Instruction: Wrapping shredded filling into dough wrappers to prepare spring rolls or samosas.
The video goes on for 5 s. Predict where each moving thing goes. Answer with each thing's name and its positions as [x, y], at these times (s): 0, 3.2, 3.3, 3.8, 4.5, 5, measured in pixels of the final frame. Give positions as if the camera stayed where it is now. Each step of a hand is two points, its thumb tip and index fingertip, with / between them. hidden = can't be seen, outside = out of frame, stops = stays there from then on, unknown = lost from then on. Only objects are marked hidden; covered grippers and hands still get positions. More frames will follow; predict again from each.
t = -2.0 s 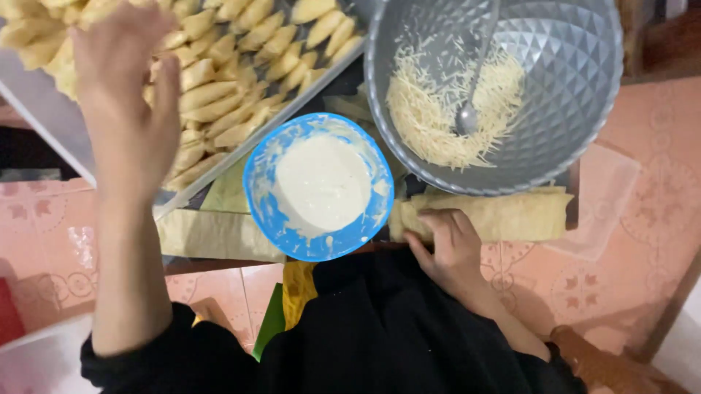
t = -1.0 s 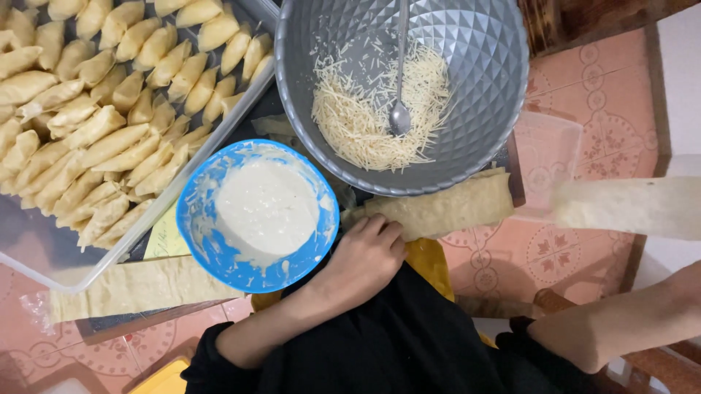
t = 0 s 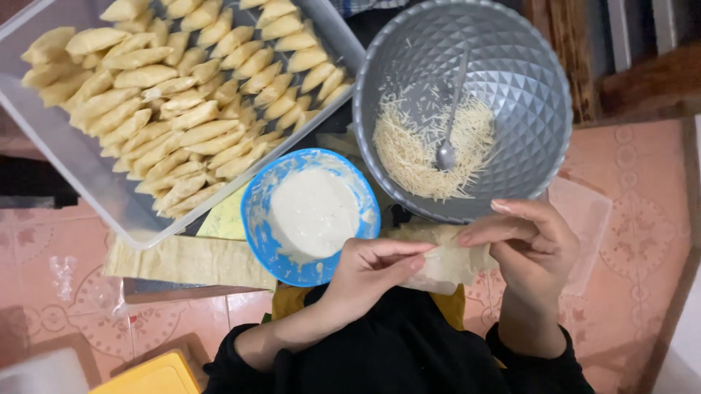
thin dough wrapper (samosa): [447, 263] [421, 251] [434, 259] [337, 154] [353, 161] [371, 155]
metal spoon: [451, 124] [451, 124] [451, 124] [490, 137] [469, 144] [454, 156]
left hand: [418, 264]/[430, 247] [401, 264]/[426, 219] [395, 262]/[425, 238] [320, 193]/[317, 143] [332, 195]/[330, 149] [350, 187]/[349, 143]
right hand: [490, 235]/[499, 201] [490, 267]/[494, 222] [489, 217]/[510, 166] [519, 110]/[492, 78] [490, 153]/[482, 125] [474, 158]/[472, 146]

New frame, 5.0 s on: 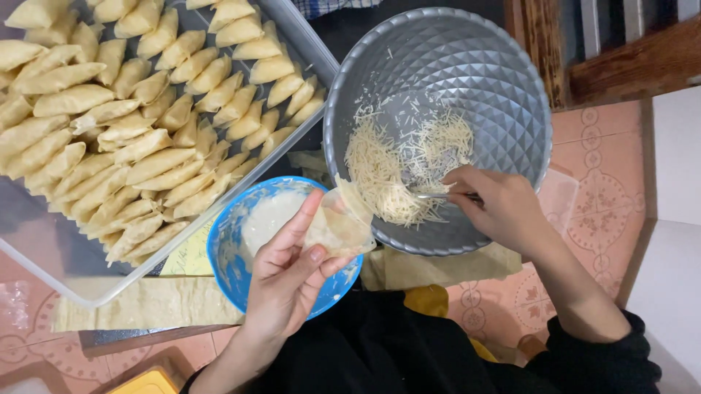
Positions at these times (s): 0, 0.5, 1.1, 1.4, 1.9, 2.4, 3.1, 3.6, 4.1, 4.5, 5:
thin dough wrapper (samosa): [342, 222] [404, 215] [414, 217] [420, 223] [423, 232] [428, 230] [432, 233] [434, 238] [428, 248] [429, 230] [424, 228]
metal spoon: [432, 196] [480, 189] [505, 172] [436, 172] stops
left hand: [321, 250]/[316, 194] [392, 237]/[389, 188] [407, 245]/[395, 185] [413, 250]/[404, 197] [413, 260]/[413, 213] [408, 246]/[410, 203] [408, 243]/[415, 210] [417, 253]/[424, 214] [429, 260]/[434, 223] [423, 251]/[428, 210] [420, 247]/[420, 200]
right hand: [452, 195]/[450, 182] [509, 199]/[521, 180] [549, 201]/[569, 195] [478, 215]/[489, 191] [486, 250]/[484, 231] [506, 251]/[514, 202] [490, 281]/[488, 238] [504, 238]/[521, 196] [442, 239]/[465, 196] [445, 245]/[462, 236] [458, 256]/[454, 234]

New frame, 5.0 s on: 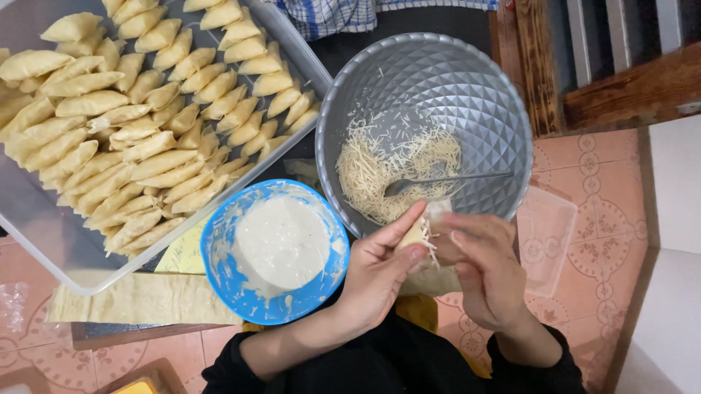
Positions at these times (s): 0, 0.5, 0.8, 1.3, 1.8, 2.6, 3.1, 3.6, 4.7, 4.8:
thin dough wrapper (samosa): [425, 232] [412, 223] [414, 232] [425, 238] [477, 249] [414, 265] [412, 269] [317, 266] [238, 284] [233, 284]
left hand: [420, 250]/[422, 206] [406, 229]/[408, 203] [406, 227]/[414, 207] [414, 239]/[420, 189] [440, 269]/[453, 280] [413, 299]/[429, 273] [400, 271]/[408, 273] [327, 298]/[277, 213] [250, 303]/[244, 259] [248, 307]/[228, 258]
right hand: [456, 259]/[453, 237] [433, 256]/[488, 181] [477, 255]/[563, 206] [472, 263]/[501, 229] [477, 238]/[497, 226] [431, 270]/[417, 214] [445, 278]/[476, 223] [355, 270]/[396, 204] [302, 256]/[265, 256] [313, 244]/[274, 230]

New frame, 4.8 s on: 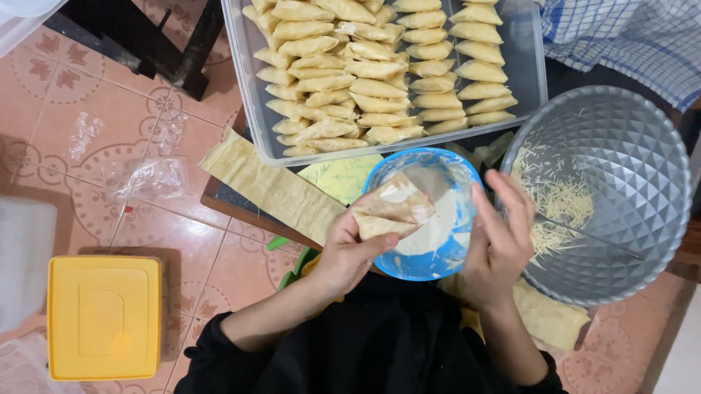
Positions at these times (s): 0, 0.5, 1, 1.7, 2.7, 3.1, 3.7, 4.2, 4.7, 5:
thin dough wrapper (samosa): [391, 213] [403, 234] [411, 247] [397, 221] [433, 242] [462, 236] [431, 115] [445, 115] stops
stack of dough wrapper strips: [275, 188] [275, 188] [275, 188] [275, 188] [275, 188] [275, 188] [275, 188] [275, 204] [454, 368] [579, 337]
left hand: [397, 240]/[396, 190] [385, 266]/[383, 158] [411, 240]/[389, 160] [410, 228]/[423, 212] [420, 249]/[431, 205] [419, 256]/[429, 206] [234, 175]/[191, 147] [236, 199]/[223, 186] [410, 382]/[411, 347] [493, 315]/[521, 281]
right hand: [484, 219]/[467, 189] [407, 259]/[403, 248] [425, 255]/[454, 237] [486, 236]/[466, 233] [452, 270]/[490, 253] [510, 241]/[535, 223] [456, 114]/[461, 83] [463, 251]/[481, 222] [508, 341]/[511, 279] [643, 364]/[680, 361]

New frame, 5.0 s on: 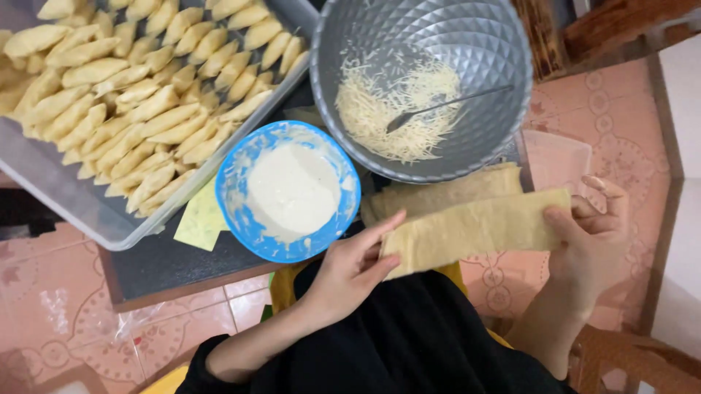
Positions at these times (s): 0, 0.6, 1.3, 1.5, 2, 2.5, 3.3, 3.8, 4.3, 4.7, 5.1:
stack of dough wrapper strips: [476, 230] [472, 209] [475, 219] stops
thin dough wrapper: hidden hidden [479, 204] [479, 206] [486, 204] [486, 203] [486, 207] [646, 214] [475, 274] [442, 206] [441, 224]
left hand: [394, 261]/[400, 216] [406, 226]/[415, 196] [416, 236]/[432, 220] [424, 231]/[437, 217] [439, 243]/[449, 218] [445, 250]/[447, 226] [429, 228]/[422, 221] [429, 221]/[432, 212] [462, 235]/[490, 254] [430, 226]/[433, 185] [410, 225]/[430, 196]
right hand: [555, 211]/[585, 187] [417, 238]/[441, 207] [452, 225]/[467, 207] [452, 229]/[461, 207] [446, 227]/[455, 209] [444, 228]/[447, 205] [447, 230]/[457, 210] [689, 221]/outside [513, 308]/[534, 299] [472, 194]/[498, 147] [478, 186]/[499, 152]

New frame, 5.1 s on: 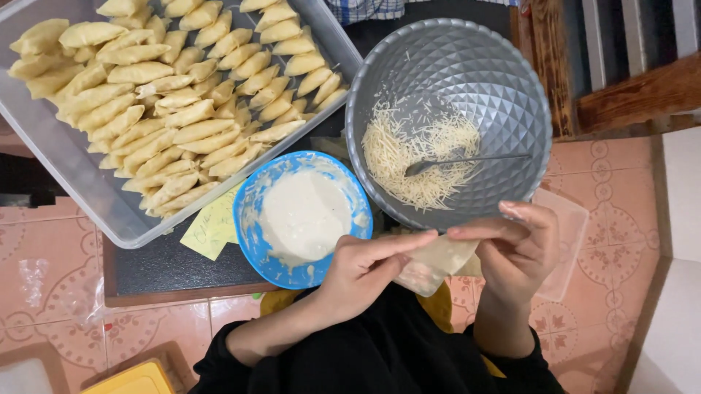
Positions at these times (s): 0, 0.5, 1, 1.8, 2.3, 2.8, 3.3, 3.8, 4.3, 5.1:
metal spoon: [458, 161] [458, 161] [458, 161] [458, 161] [458, 161] [455, 160] [443, 172] [474, 176] [488, 191] [484, 161]
thin dough wrapper: [436, 260] [442, 253] [434, 258] [408, 224] [427, 281] [376, 220] [355, 202] [374, 193] [430, 194] [388, 192]
left hand: [405, 257]/[429, 232] [407, 258]/[416, 237] [403, 249]/[407, 199] [391, 216]/[414, 196] [404, 299]/[435, 258] [351, 243]/[361, 195] [333, 226]/[331, 182] [358, 213]/[358, 169] [412, 203]/[413, 166] [368, 210]/[366, 173]
right hand: [478, 228]/[503, 198] [467, 221]/[495, 162] [444, 258]/[465, 208] [418, 276]/[432, 236] [463, 261]/[481, 226] [497, 154]/[490, 139] [470, 176]/[473, 150] [509, 180]/[525, 157] [513, 206]/[543, 187] [512, 169]/[533, 151]

